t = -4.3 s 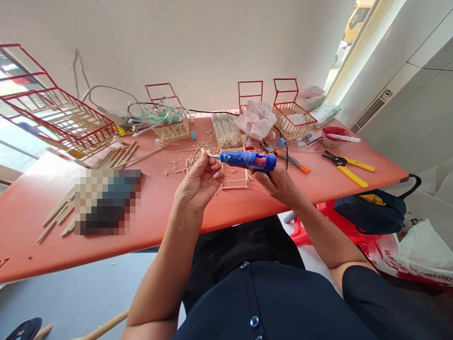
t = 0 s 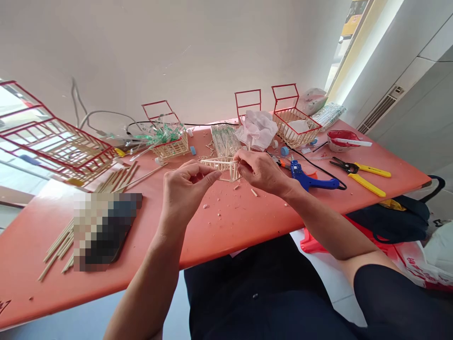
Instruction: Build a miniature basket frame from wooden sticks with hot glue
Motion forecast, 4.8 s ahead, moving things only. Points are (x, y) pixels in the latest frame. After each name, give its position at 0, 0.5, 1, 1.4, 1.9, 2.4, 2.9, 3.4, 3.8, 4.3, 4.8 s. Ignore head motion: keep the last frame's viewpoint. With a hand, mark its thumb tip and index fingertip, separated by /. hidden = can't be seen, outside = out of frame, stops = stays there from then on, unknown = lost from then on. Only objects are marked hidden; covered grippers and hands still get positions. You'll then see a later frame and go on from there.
small wooden stick basket frame: (222, 168) (221, 169) (221, 170) (222, 170) (221, 169) (221, 171) (221, 171) (221, 171) (222, 171) (218, 173) (231, 150)
left hand: (218, 171)/(218, 175) (221, 174)/(221, 179) (223, 173)/(223, 177) (223, 173)/(223, 179) (222, 173)/(223, 178) (221, 172)/(223, 177) (219, 173)/(220, 180) (221, 174)/(222, 183) (221, 174)/(223, 183) (177, 157)/(184, 157) (191, 165)/(196, 162)
right hand: (237, 166)/(235, 167) (237, 167)/(235, 168) (236, 166)/(235, 168) (236, 167)/(235, 169) (236, 166)/(236, 169) (235, 167)/(235, 169) (235, 168)/(236, 170) (235, 168)/(235, 170) (236, 168)/(235, 169) (236, 168)/(237, 170) (246, 148)/(252, 152)

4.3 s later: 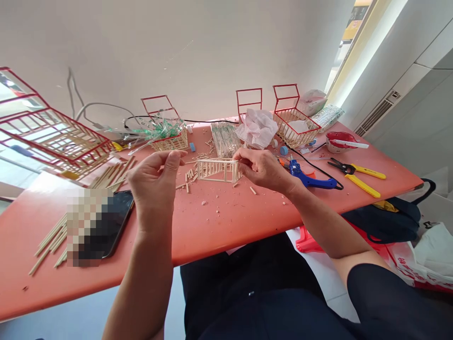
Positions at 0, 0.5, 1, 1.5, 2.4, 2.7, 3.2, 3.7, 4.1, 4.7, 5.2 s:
small wooden stick basket frame: (218, 170) (232, 147) (228, 154) (222, 168) (226, 161) (223, 165) (223, 167) (224, 167) (221, 173) (227, 180) (227, 182)
short wooden stick: hidden hidden hidden (201, 167) (202, 162) (218, 168) (218, 167) (219, 166) (187, 156) (204, 161) (192, 158)
left hand: (178, 152)/(184, 153) (190, 161)/(195, 158) (204, 170)/(207, 173) (198, 170)/(200, 173) (202, 162)/(200, 163) (219, 167)/(217, 167) (218, 165)/(218, 169) (219, 165)/(218, 170) (192, 154)/(186, 157) (209, 162)/(203, 164) (199, 155)/(191, 157)
right hand: (236, 165)/(237, 168) (247, 146)/(252, 150) (244, 150)/(248, 155) (238, 161)/(242, 164) (242, 160)/(243, 161) (239, 163)/(241, 164) (238, 165)/(238, 165) (239, 165)/(237, 165) (236, 172)/(237, 175) (246, 181)/(238, 182) (312, 178)/(308, 170)

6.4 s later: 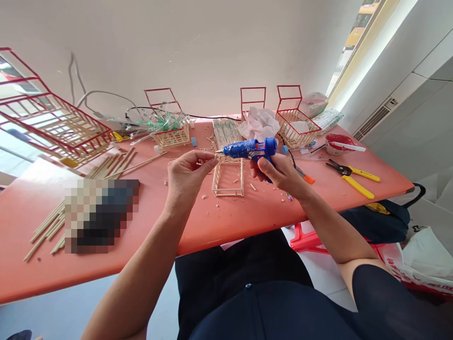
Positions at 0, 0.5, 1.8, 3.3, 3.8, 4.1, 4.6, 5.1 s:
short wooden stick: (215, 156) (216, 157) (216, 157) (202, 151) (211, 156) (217, 159) stops
left hand: (220, 161)/(213, 158) (218, 161)/(213, 158) (218, 161)/(215, 159) (205, 152)/(198, 149) (213, 158)/(208, 154) (217, 159)/(213, 163) stops
right hand: (257, 159)/(255, 173) (257, 157)/(258, 174) (259, 156)/(266, 176) (261, 159)/(265, 175) (262, 162)/(263, 176) (260, 164)/(263, 180) stops

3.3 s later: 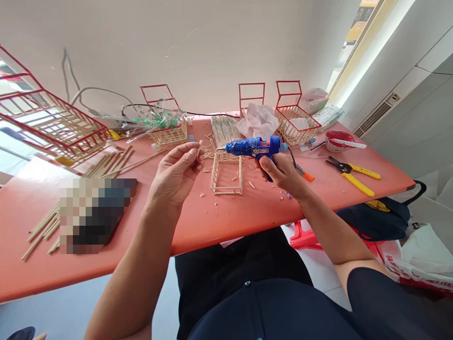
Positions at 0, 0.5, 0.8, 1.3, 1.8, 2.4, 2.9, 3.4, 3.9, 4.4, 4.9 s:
blue hot glue gun: (257, 146) (258, 149) (255, 152) (251, 154) (251, 154) (283, 130) (296, 168) (300, 172) stops
short wooden stick: (199, 148) (209, 154) (215, 157) (214, 159) (213, 158) (210, 157) (210, 159) (216, 161) (226, 166) (224, 167) (219, 167)
left hand: (202, 150)/(196, 147) (211, 156)/(206, 151) (215, 157)/(211, 161) (219, 157)/(211, 163) (217, 156)/(210, 162) (208, 155)/(204, 160) (212, 156)/(208, 160) (218, 160)/(214, 163) (225, 168)/(220, 168) (228, 170)/(220, 165) (223, 169)/(214, 167)
right hand: (259, 156)/(264, 173) (261, 159)/(262, 174) (258, 162)/(261, 177) (253, 164)/(264, 181) (254, 163)/(264, 178) (276, 148)/(278, 132) (306, 174)/(300, 162) (302, 176)/(300, 161) (232, 165)/(232, 164) (240, 162)/(237, 160) (242, 174)/(233, 175)

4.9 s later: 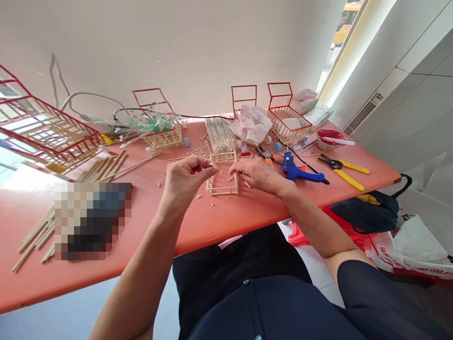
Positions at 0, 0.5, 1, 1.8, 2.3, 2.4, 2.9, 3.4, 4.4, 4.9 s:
small wooden stick basket frame: (223, 176) (221, 168) (219, 168) (221, 168) (221, 167) (221, 167) (221, 166) (221, 164) (222, 167) (222, 167)
left hand: (218, 169)/(210, 168) (210, 170)/(205, 173) (213, 172)/(211, 175) (217, 174)/(217, 180) (217, 173)/(218, 180) (218, 173)/(219, 179) (209, 174)/(209, 169) (148, 163)/(149, 156) (219, 170)/(220, 181) (219, 171)/(220, 181)
right hand: (237, 174)/(229, 176) (237, 162)/(230, 164) stops

